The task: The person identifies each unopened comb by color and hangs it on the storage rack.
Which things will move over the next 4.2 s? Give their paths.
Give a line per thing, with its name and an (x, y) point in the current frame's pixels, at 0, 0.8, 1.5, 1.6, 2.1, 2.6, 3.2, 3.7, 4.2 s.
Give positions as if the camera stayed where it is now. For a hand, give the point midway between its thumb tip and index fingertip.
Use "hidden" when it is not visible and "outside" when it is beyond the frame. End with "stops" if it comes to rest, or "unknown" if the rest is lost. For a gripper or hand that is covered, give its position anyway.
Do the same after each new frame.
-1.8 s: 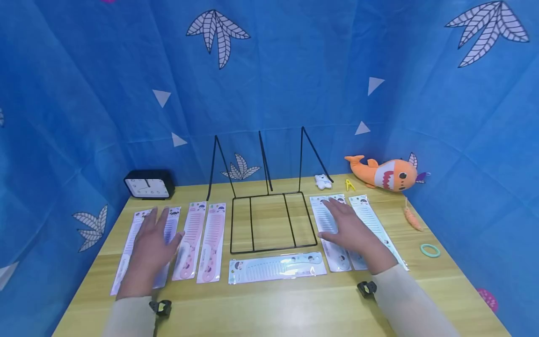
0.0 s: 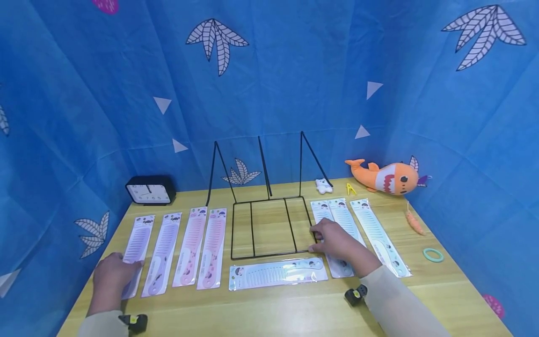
purple comb in clear packaging: (136, 255) (132, 254) (136, 203) (137, 204) (239, 236) (254, 229) (256, 226) (259, 215) (261, 188)
left hand: (133, 261) (121, 256) (143, 213) (149, 213) (228, 242) (244, 237) (246, 235) (249, 223) (254, 196)

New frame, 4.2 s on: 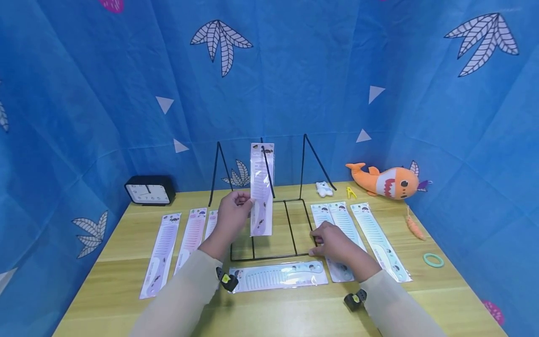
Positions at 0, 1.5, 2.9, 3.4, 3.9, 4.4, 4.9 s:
purple comb in clear packaging: (262, 189) (263, 173) stops
purple comb in clear packaging: (163, 255) (163, 255) (163, 255) (159, 251) (154, 245) (162, 211) (169, 208)
left hand: (255, 197) (251, 196) (157, 252) (155, 251) (146, 240) (161, 215) (173, 219)

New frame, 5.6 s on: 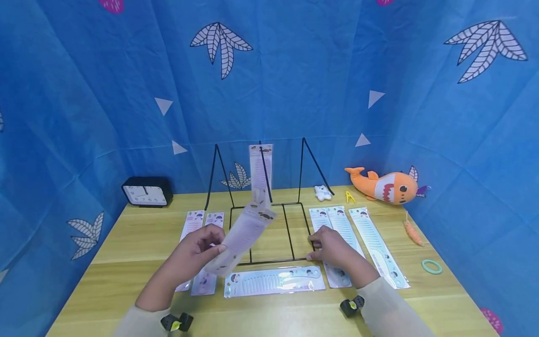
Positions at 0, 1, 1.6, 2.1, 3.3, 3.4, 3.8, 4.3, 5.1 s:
purple comb in clear packaging: (240, 240) (253, 220) (261, 192) (262, 184) stops
pink comb in clear packaging: (190, 228) (190, 228) (190, 228) (190, 228) (190, 228) (190, 228) (190, 228) (178, 247) (169, 240)
left hand: (227, 242) (243, 225) (256, 200) (257, 194) (198, 235) (191, 241) (184, 246) (177, 246) (165, 235)

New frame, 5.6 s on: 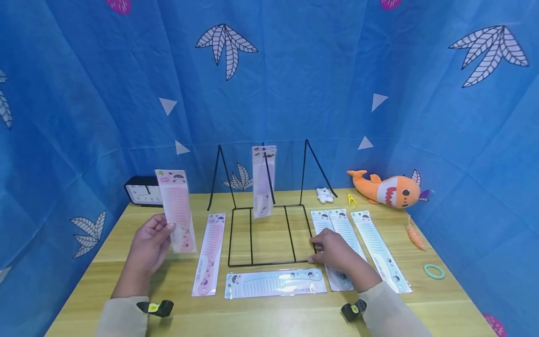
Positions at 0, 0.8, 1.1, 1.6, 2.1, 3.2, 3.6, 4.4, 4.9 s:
pink comb in clear packaging: (178, 212) (201, 235) (205, 234) (206, 230) (209, 212) (222, 182) stops
pink comb in clear packaging: (210, 253) (210, 253) (210, 253) (210, 253) (210, 253) (210, 253) (210, 253) (212, 245) (191, 245)
left hand: (178, 217) (198, 237) (199, 237) (203, 235) (205, 217) (220, 192) (221, 192) (212, 241) (182, 242)

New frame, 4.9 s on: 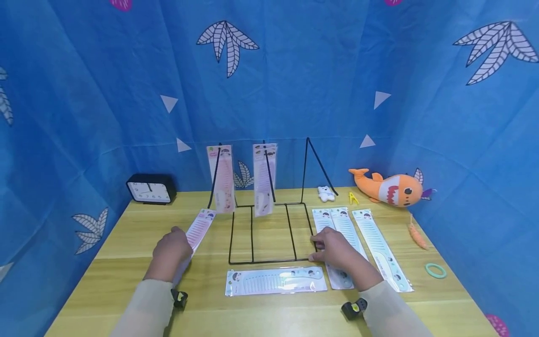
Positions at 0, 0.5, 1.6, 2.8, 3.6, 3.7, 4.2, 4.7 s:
pink comb in clear packaging: (191, 243) (187, 247) (173, 220) (209, 226) (220, 195) (221, 193) (224, 187) (221, 186)
left hand: (184, 239) (185, 241) (179, 222) (203, 230) (212, 202) (212, 201) (216, 196) (217, 194)

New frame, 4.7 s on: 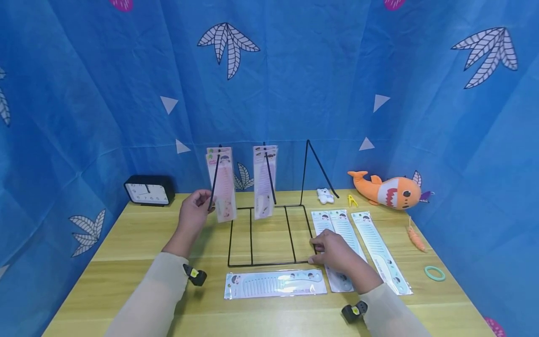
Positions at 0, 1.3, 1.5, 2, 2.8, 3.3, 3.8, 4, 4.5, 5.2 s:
light blue comb in clear packaging: (380, 252) (380, 252) (380, 252) (380, 252) (380, 252) (376, 250) (377, 248) (384, 244) (374, 216) (349, 220)
left hand: (216, 196) (237, 249) stops
right hand: (310, 249) (310, 249) (310, 249) (309, 248) (376, 231) (380, 244) (385, 239) (391, 233) (384, 213) (358, 222)

